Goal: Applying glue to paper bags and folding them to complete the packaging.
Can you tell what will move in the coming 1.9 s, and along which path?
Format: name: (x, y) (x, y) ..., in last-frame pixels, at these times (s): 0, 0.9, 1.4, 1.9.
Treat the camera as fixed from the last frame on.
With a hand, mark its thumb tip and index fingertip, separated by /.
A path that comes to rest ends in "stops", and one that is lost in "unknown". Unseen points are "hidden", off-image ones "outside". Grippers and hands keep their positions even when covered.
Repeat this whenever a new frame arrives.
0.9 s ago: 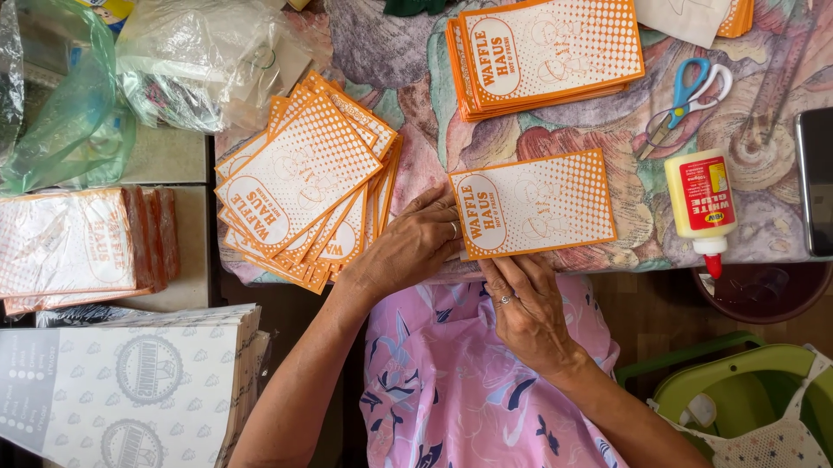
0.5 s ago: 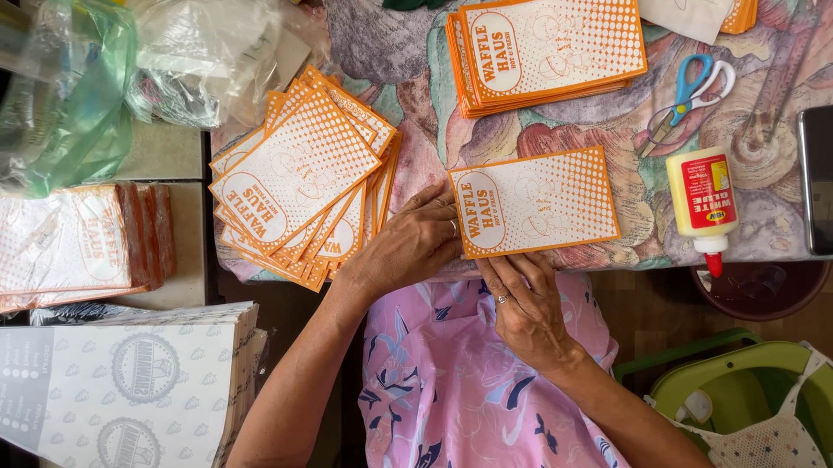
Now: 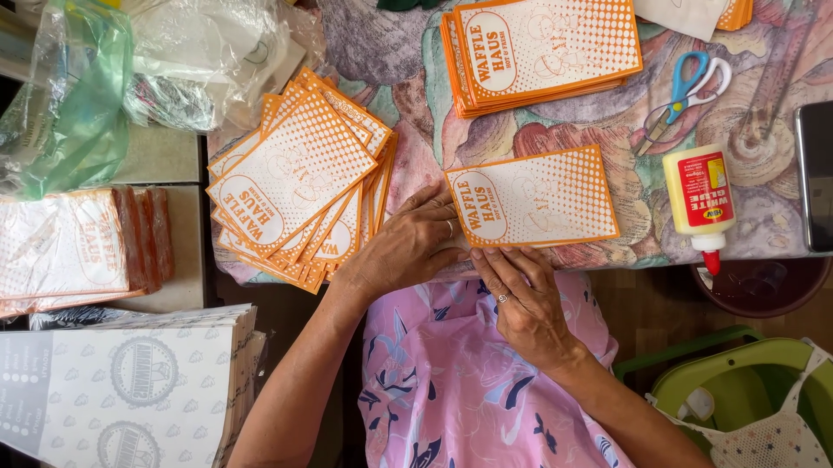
left hand: (478, 257)/(465, 241) (475, 259)/(488, 208) (474, 260)/(490, 210) (471, 260)/(500, 251)
right hand: (496, 277)/(473, 255) (551, 274)/(544, 242) (553, 271)/(528, 248) (621, 264)/(592, 236)

